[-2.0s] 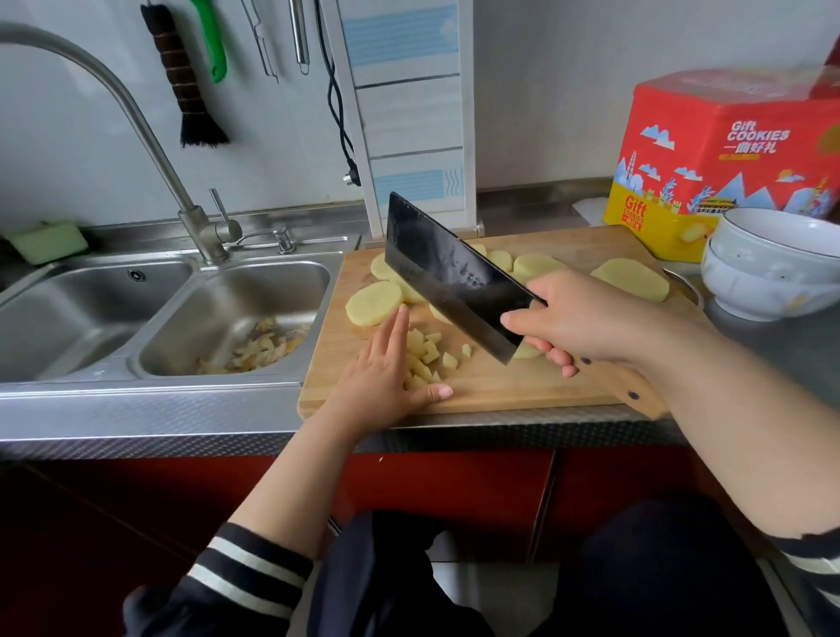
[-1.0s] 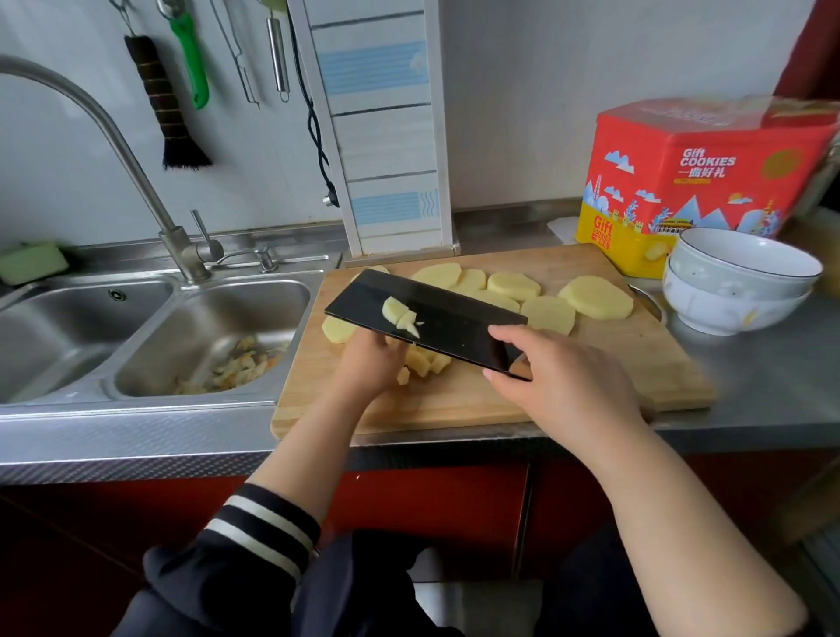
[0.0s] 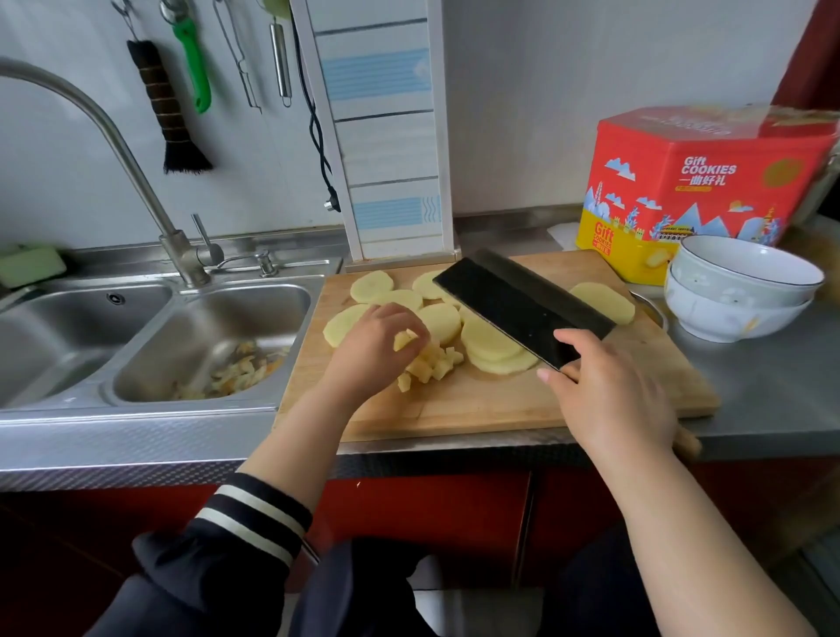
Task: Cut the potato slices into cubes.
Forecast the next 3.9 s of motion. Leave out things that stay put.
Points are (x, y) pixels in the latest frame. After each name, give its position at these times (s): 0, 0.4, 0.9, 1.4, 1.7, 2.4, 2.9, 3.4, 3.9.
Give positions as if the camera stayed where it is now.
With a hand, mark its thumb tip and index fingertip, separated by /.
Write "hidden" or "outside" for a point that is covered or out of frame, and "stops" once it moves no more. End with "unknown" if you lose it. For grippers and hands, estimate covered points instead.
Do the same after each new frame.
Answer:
cleaver with wooden handle: (528, 310) (499, 299) (441, 312) (409, 359) (426, 340) (405, 324) (396, 336) stops
thick round potato slice: (345, 326) (358, 317) (324, 373) (319, 399) (371, 395) (398, 378) (405, 383) (403, 382) (392, 381)
left hand: (423, 336)/(427, 335) (377, 335)/(354, 303) (334, 402)/(331, 341) (333, 430)/(343, 364) (380, 423)/(404, 360) (399, 373)/(398, 378) (398, 373)/(397, 376) (395, 374)/(394, 378) (413, 392)/(393, 380)
right hand: (542, 361)/(563, 319) (540, 352)/(548, 322) (496, 324)/(513, 361) (451, 351)/(461, 379) (467, 328)/(480, 354) (458, 334)/(460, 336) (455, 342)/(459, 352) (455, 342)/(462, 357) (451, 341)/(459, 350)

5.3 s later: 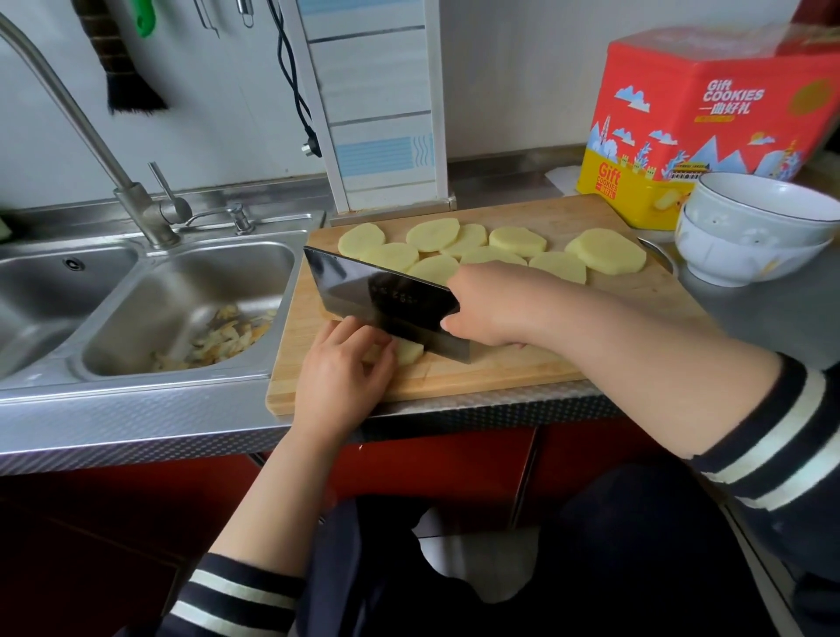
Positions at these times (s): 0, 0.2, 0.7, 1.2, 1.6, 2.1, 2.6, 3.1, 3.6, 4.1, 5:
cleaver with wooden handle: (391, 302) (367, 297) (385, 306) (366, 300) (368, 303) (367, 311) (346, 303) (468, 217) (501, 245) (460, 256) (430, 287)
thick round potato slice: (404, 352) (405, 351) (403, 354) (400, 353) (397, 356) (393, 360) (387, 357) (388, 334) (395, 332) (379, 331) (381, 339)
left hand: (392, 341)/(383, 348) (392, 342)/(383, 349) (384, 345)/(374, 355) (386, 350)/(375, 358) (381, 353)/(371, 361) (379, 355)/(371, 361) (378, 360)/(368, 362) (387, 368)/(381, 301) (411, 360)/(400, 308) (404, 345)/(350, 294) (389, 357)/(373, 351)
right hand: (454, 311)/(466, 323) (429, 303)/(439, 313) (446, 309)/(463, 320) (423, 306)/(443, 323) (431, 306)/(444, 316) (432, 316)/(449, 328) (403, 310)/(428, 320) (495, 276)/(523, 304) (510, 298)/(504, 311) (504, 307)/(508, 317) (483, 303)/(490, 312)

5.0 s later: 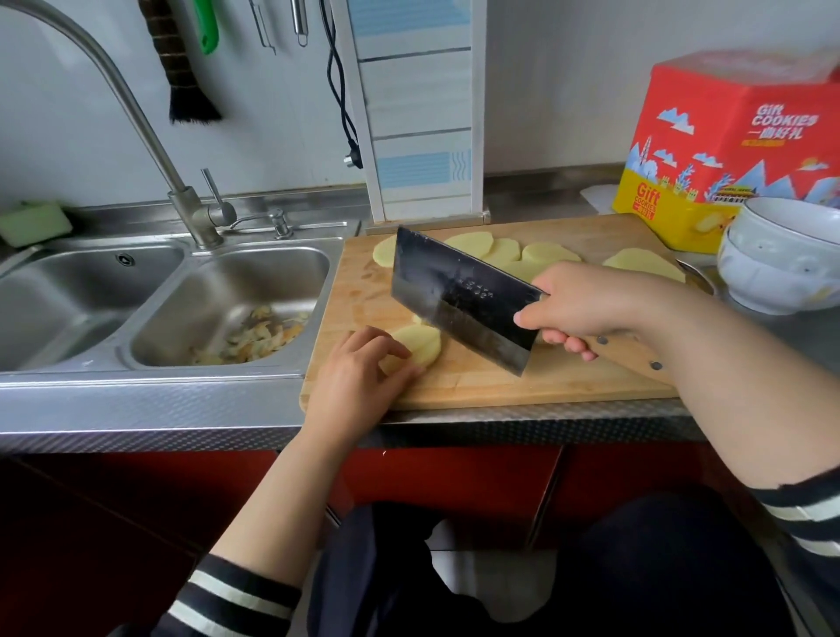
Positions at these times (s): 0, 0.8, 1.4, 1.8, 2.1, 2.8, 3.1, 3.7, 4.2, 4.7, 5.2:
cleaver with wooden handle: (466, 299) (463, 294) (474, 299) (482, 285) (486, 282) (478, 281) (454, 302) (455, 308) (433, 310) (419, 301) (414, 311)
thick round potato slice: (413, 347) (412, 348) (415, 351) (435, 346) (442, 349) (416, 345) (405, 350) (408, 351) (416, 350) (416, 347) (416, 355)
left hand: (420, 365)/(405, 359) (388, 356)/(390, 344) (389, 349)/(372, 358) (457, 372)/(438, 337) (451, 366)/(440, 344) (437, 343)/(398, 311) (418, 365)/(391, 320) (390, 374)/(395, 351) (422, 364)/(413, 357) (420, 365)/(411, 359) (422, 362)/(407, 362)
right hand: (518, 317)/(524, 327) (519, 317)/(536, 333) (530, 325)/(544, 340) (540, 315)/(551, 332) (540, 314)/(553, 330) (534, 307)/(549, 323) (513, 321)/(517, 330) (521, 323)/(534, 340) (498, 318)/(507, 337) (477, 313)/(485, 323) (477, 316)/(488, 330)

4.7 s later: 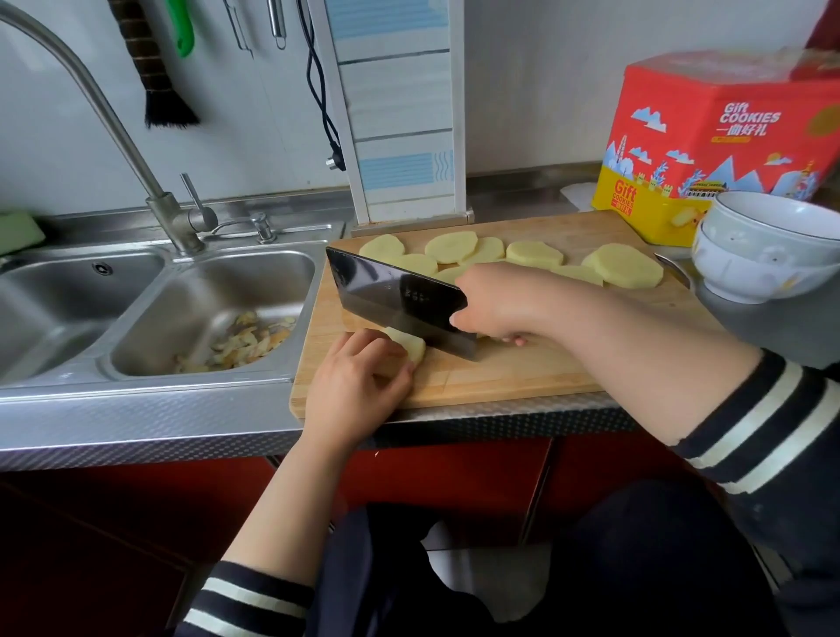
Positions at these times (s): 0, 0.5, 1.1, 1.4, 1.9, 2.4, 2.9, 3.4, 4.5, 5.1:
cleaver with wooden handle: (407, 301) (403, 310) (385, 293) (383, 314) (380, 302) (372, 317) (353, 311) (366, 325) (363, 314) (375, 294)
thick round potato slice: (406, 347) (406, 354) (402, 349) (401, 360) (398, 356) (398, 364) (392, 362) (386, 373) (387, 367) (420, 337)
left hand: (409, 364)/(400, 359) (411, 361)/(397, 362) (409, 363)/(394, 365) (409, 362)/(392, 366) (399, 367)/(385, 374) (392, 367)/(383, 377) (388, 368)/(380, 374) (385, 372)/(375, 378) (388, 371)/(377, 376) (342, 354)/(340, 355)
right hand: (464, 311)/(473, 320) (465, 313)/(476, 327) (443, 302)/(455, 314) (448, 317)/(460, 331) (438, 312)/(453, 322) (440, 324)/(455, 334) (413, 322)/(425, 330) (429, 333)/(441, 344) (411, 322)/(431, 327) (427, 315)/(453, 329)

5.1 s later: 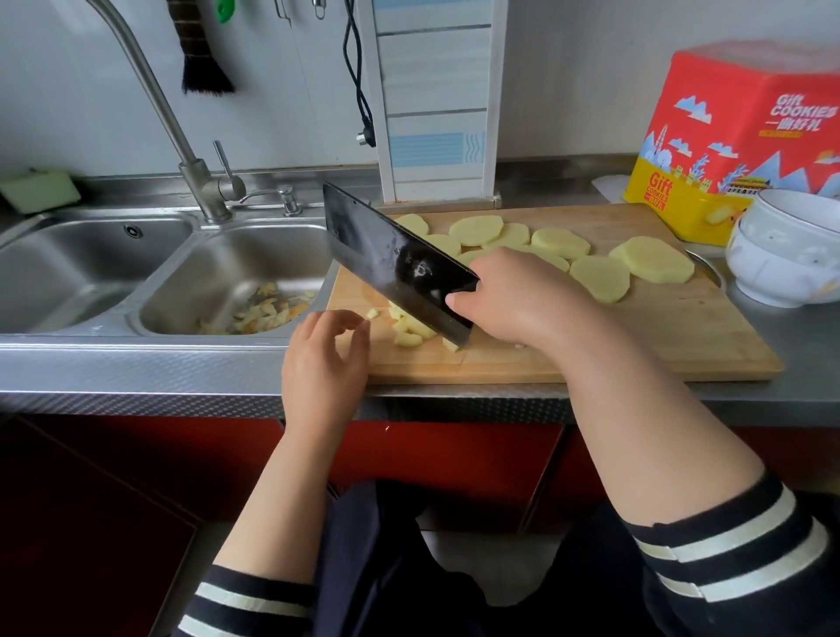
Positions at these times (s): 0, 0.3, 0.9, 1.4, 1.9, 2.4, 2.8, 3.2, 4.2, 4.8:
cleaver with wooden handle: (400, 265) (380, 306) (461, 227) (463, 203) (486, 235) (516, 155) (544, 149) (533, 157) (444, 261) (438, 249)
round potato slice: (442, 246) (442, 246) (442, 246) (442, 246) (442, 246) (433, 254) (444, 264) (444, 260) (341, 301) (395, 324)
left hand: (362, 325)/(360, 326) (346, 330)/(347, 323) (365, 255)/(366, 245) (357, 110)/(370, 107) (434, 195)/(430, 202) (418, 249)/(407, 231) (446, 261)/(432, 225) (444, 247)/(426, 210) (314, 264)/(318, 277) (383, 296)/(363, 292)
right hand: (451, 291)/(476, 306) (428, 316)/(441, 319) (496, 255)/(517, 274) (506, 207)/(509, 230) (529, 280)/(550, 244) (546, 173)/(579, 189) (568, 173)/(595, 185) (560, 187)/(581, 197) (497, 273)/(523, 282) (490, 256)/(498, 271)

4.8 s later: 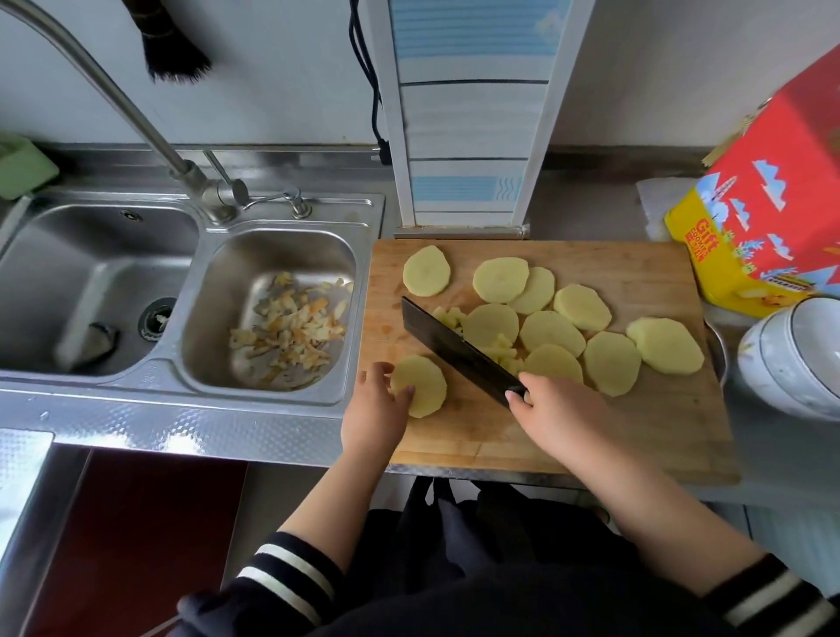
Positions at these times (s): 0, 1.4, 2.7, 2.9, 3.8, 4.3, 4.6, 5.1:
cleaver with wooden handle: (462, 352) (436, 377) (430, 382) (430, 381) (424, 381) (423, 387) (430, 372) (419, 384)
round potato slice: (417, 386) (436, 394) (433, 396) stops
left hand: (408, 383)/(388, 366) (416, 402)/(422, 387) (417, 401)/(421, 389) (415, 401)/(421, 389) (415, 406)/(418, 393) stops
right hand: (511, 384)/(516, 378) (506, 432)/(501, 438) (508, 436)/(495, 436) (513, 441)/(495, 439) (495, 431)/(490, 438) (505, 445)/(490, 443) (487, 427)/(487, 436) (487, 437)/(489, 448)

